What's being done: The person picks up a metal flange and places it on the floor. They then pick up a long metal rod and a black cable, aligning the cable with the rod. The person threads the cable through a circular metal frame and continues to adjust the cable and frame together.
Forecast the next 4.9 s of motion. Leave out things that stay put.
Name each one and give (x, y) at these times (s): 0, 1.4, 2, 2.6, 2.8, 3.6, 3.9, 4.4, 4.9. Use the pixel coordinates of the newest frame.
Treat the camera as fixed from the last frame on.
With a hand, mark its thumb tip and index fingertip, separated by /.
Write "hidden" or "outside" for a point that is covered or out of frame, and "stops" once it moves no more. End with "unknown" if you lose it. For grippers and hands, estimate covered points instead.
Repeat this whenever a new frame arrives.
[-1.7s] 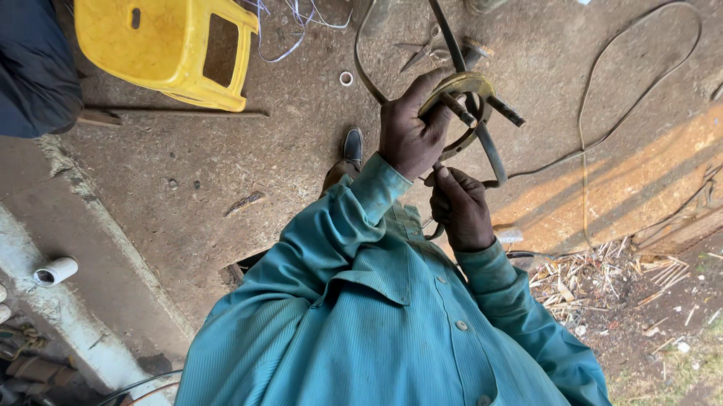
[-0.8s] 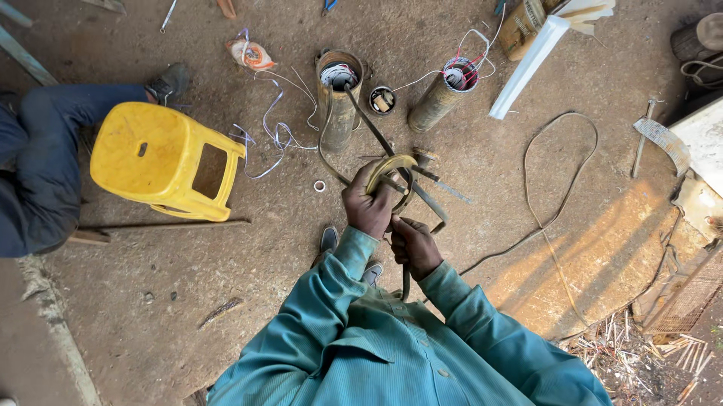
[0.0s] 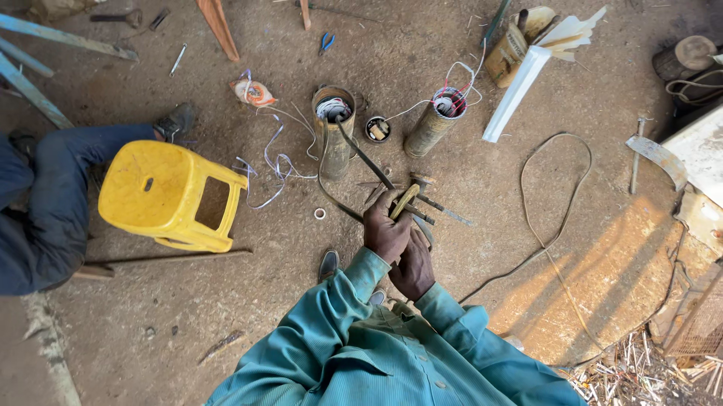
circular metal flange with studs: (404, 205) (412, 222) (427, 216) (420, 210) (408, 209) (405, 207) (394, 197) (368, 186) (360, 178)
flat black cable: (367, 161) (379, 183) (381, 177) (383, 182) (376, 181) (355, 164) (382, 243) (362, 238) (350, 221)
left hand: (408, 208)/(407, 191) (377, 252)/(368, 242) (400, 248)/(392, 240) (383, 238)/(365, 226) (380, 235)/(369, 224) (418, 217)/(417, 198) (407, 201)/(415, 190) (365, 176)/(363, 154) (353, 153)/(349, 149)
right hand: (389, 255)/(394, 231) (388, 252)/(396, 246) (402, 242)/(407, 237) (394, 236)/(403, 232) (386, 238)/(400, 240) (365, 239)/(373, 236) (375, 248)/(386, 238) (363, 241)/(351, 245) (355, 239)/(345, 245)

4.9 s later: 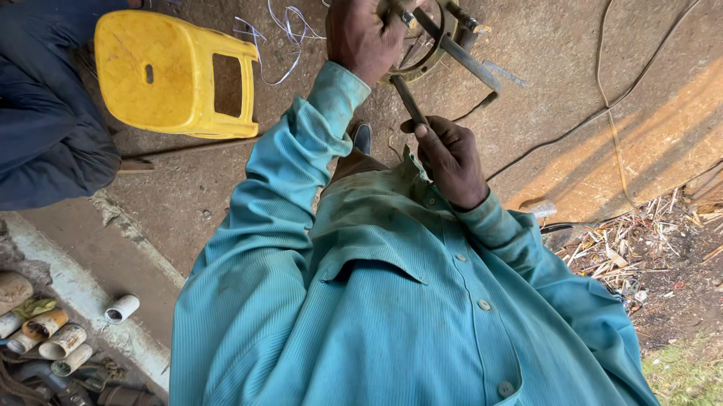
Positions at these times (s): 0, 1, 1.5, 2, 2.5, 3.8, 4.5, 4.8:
circular metal flange with studs: (420, 39) outside outside outside outside outside outside outside
flat black cable: (411, 105) (519, 45) (450, 68) (463, 39) (480, 20) outside (438, 19) (425, 4)
right hand: (419, 130)/(404, 134) (575, 92)/(583, 82) (461, 86)/(448, 83) (483, 61)/(473, 51) (528, 53)/(511, 42) (502, 2)/(497, 17) (438, 19)/(428, 38) (426, 11)/(417, 30)

